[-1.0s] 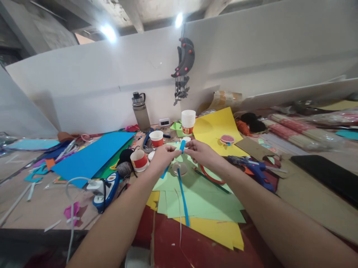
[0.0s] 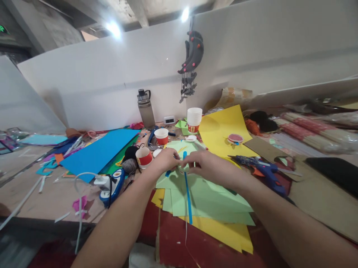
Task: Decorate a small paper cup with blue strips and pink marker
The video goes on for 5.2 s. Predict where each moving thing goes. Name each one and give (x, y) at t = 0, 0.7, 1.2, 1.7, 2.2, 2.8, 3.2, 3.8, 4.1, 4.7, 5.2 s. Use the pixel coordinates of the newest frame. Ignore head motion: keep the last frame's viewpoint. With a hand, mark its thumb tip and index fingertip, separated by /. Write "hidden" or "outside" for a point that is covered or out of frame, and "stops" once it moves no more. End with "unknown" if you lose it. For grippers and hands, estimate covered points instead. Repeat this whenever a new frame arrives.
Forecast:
small cut-down paper cup: (184, 167) (185, 168) (187, 168) (188, 167) (188, 155) (187, 153) (186, 152) (187, 147) (189, 142) (186, 144) (180, 140)
light green paper band: (183, 162) (185, 164) (187, 164) (188, 163) (184, 152) (185, 154) (185, 152) (187, 146) (187, 145) (185, 141) (180, 140)
short blue paper strip: (185, 156) (184, 156) (185, 159) (186, 158) (186, 151) (184, 146) (182, 145) (185, 142) (186, 141) (179, 138) (170, 136)
thin white tape backing strip: (186, 220) (167, 244) hidden hidden hidden hidden hidden hidden hidden hidden hidden
left hand: (182, 164)/(179, 162) (183, 163)/(179, 163) (185, 166)/(180, 165) (185, 164)/(182, 162) (187, 159)/(184, 162) (186, 154)/(182, 154) (185, 152)/(181, 152) (188, 152)/(188, 149) (186, 146)/(187, 146) (186, 144)/(183, 147) (179, 139)/(174, 141)
right hand: (190, 168)/(182, 168) (189, 208)/(176, 214) (191, 162)/(189, 160) (192, 160)/(189, 159) (188, 148)/(187, 152) (189, 152)/(189, 151) (189, 151)/(189, 150) (190, 150)/(189, 149) (190, 146)/(187, 144) (188, 144)/(186, 141) (188, 145)/(186, 142)

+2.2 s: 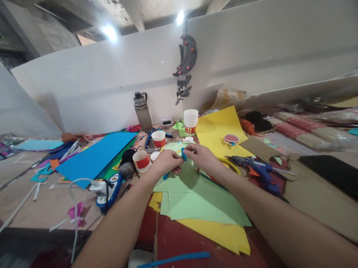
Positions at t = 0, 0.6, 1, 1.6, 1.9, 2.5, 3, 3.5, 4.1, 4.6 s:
small cut-down paper cup: (185, 158) (184, 155) (184, 154) (185, 150) (186, 144) (183, 147) (177, 142) (177, 140) (177, 140) (181, 143)
light green paper band: (182, 154) (183, 156) (182, 154) (184, 148) (185, 148) (182, 144) (177, 142) (178, 140) (178, 140) (181, 141)
short blue paper strip: (183, 153) (181, 148) (180, 148) (182, 145) (183, 144) (176, 141) (167, 139) (169, 139) (168, 139) (172, 140)
left hand: (184, 161)/(181, 165) (183, 156)/(180, 156) (182, 154)/(179, 155) (185, 155)/(185, 152) (183, 148)/(184, 148) (183, 146)/(180, 149) (176, 141)/(172, 144) (176, 141)/(174, 145) (175, 141)/(173, 146) (180, 142)/(176, 147)
right hand: (185, 150)/(185, 154) (186, 154)/(187, 153) (186, 153)/(186, 152) (187, 152)/(186, 151) (187, 148)/(185, 147) (185, 147)/(183, 144) (185, 147)/(183, 145) (183, 147)/(181, 144) (182, 147)/(180, 144) (183, 146)/(187, 148)

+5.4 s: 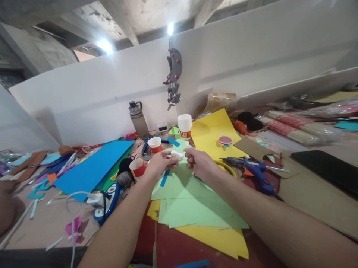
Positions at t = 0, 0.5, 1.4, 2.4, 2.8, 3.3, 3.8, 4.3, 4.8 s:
small cut-down paper cup: (177, 156) (178, 158) (181, 166) stops
light green paper band: (181, 147) (181, 146) (182, 146) (178, 149) (178, 150) (179, 150) (179, 151) (179, 150) (178, 156)
short blue paper strip: (173, 141) (173, 142) (175, 141) (169, 145) (170, 145) (172, 145) (172, 144) (173, 144) (171, 154)
medium blue paper strip: (165, 178) (165, 178) (165, 178) (165, 178) (165, 178) (165, 179) (161, 181) (170, 174) (170, 184)
left hand: (180, 158)/(175, 154) (181, 161)/(178, 158) (174, 159)/(172, 159) (177, 151)/(174, 158) (176, 151)/(174, 158) (172, 172)/(169, 167) (171, 172)/(170, 168) (172, 167)/(172, 169) (175, 179)/(173, 180)
right hand: (184, 149)/(188, 151) (184, 150)/(189, 153) (185, 150)/(191, 151) (180, 152)/(185, 153) (181, 152)/(185, 154) (183, 152)/(187, 153) (183, 152)/(188, 152) (183, 151)/(189, 152) (183, 157)/(185, 159)

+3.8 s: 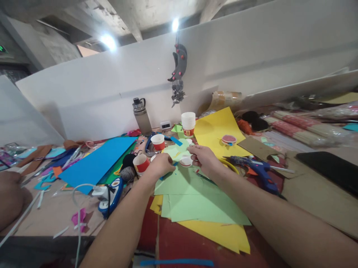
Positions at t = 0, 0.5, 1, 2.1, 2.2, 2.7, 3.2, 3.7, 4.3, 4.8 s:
light green paper band: (182, 147) (182, 147) (181, 153) (187, 159) (187, 159) (187, 159) (187, 159) hidden hidden hidden
short blue paper strip: (176, 141) (177, 141) (174, 151) (176, 162) stops
medium blue paper strip: (163, 177) (173, 170) (173, 180) (171, 152) (172, 152) (170, 151) (163, 147) (174, 149) (166, 140) (160, 138)
scissors with red and yellow handles: (228, 166) (228, 166) (228, 166) (211, 169) (211, 169) (205, 163) (199, 158) (191, 150) (190, 154) (185, 160)
left hand: (173, 168)/(172, 164) (175, 163)/(175, 165) (178, 175)/(176, 176) (174, 142)/(170, 146) (173, 142)/(170, 146) (172, 141)/(172, 145) (165, 138)/(162, 145) (173, 140)/(174, 146) (171, 141)/(168, 145) (166, 138)/(165, 141)
right hand: (186, 149)/(192, 150) (187, 148)/(192, 150) (187, 154)/(188, 156) (199, 147)/(203, 150) (200, 149)/(205, 151) (217, 166)/(213, 163) unknown

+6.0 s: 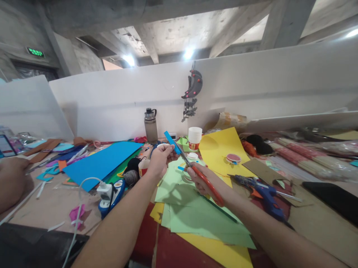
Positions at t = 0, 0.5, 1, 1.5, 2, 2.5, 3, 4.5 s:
medium blue paper strip: (172, 143) (172, 143) (172, 143) (172, 143) (171, 145) (168, 144) (165, 143) (187, 146)
left hand: (176, 145)/(174, 148) (176, 145)/(174, 148) (176, 145)/(175, 148) (176, 145)/(174, 148) (171, 142)/(170, 146) (169, 142)/(166, 145) (165, 142)/(162, 143) (181, 150)/(177, 150)
right hand: (188, 165)/(190, 174) (184, 168)/(191, 174) (184, 170)/(193, 177) (184, 170)/(190, 177) (184, 172)/(191, 179) (185, 173)/(192, 178) (188, 167)/(195, 176) (189, 164)/(191, 169)

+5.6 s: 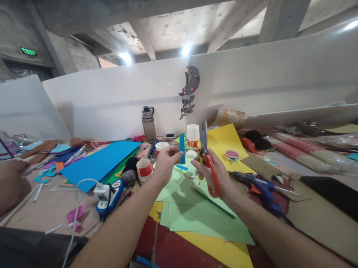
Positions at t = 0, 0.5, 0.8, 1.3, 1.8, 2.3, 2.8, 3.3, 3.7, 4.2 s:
medium blue paper strip: (182, 148) (190, 151) (187, 150) (167, 142) (166, 140) (167, 141) (167, 141) (167, 142) (169, 142) (171, 144)
scissors with red and yellow handles: (206, 157) (205, 155) (204, 155) (192, 167) stops
left hand: (184, 151)/(180, 151) (193, 156)/(189, 158) (192, 155)/(187, 155) (171, 142)/(167, 141) (170, 141)/(166, 141) (171, 142)/(167, 142) (171, 142)/(167, 142) (169, 140)/(166, 143) (170, 142)/(168, 144) (173, 143)/(171, 145)
right hand: (191, 159)/(196, 154) (192, 161)/(192, 156) (192, 159)/(192, 156) (185, 172)/(185, 171) (184, 172)/(188, 176) stops

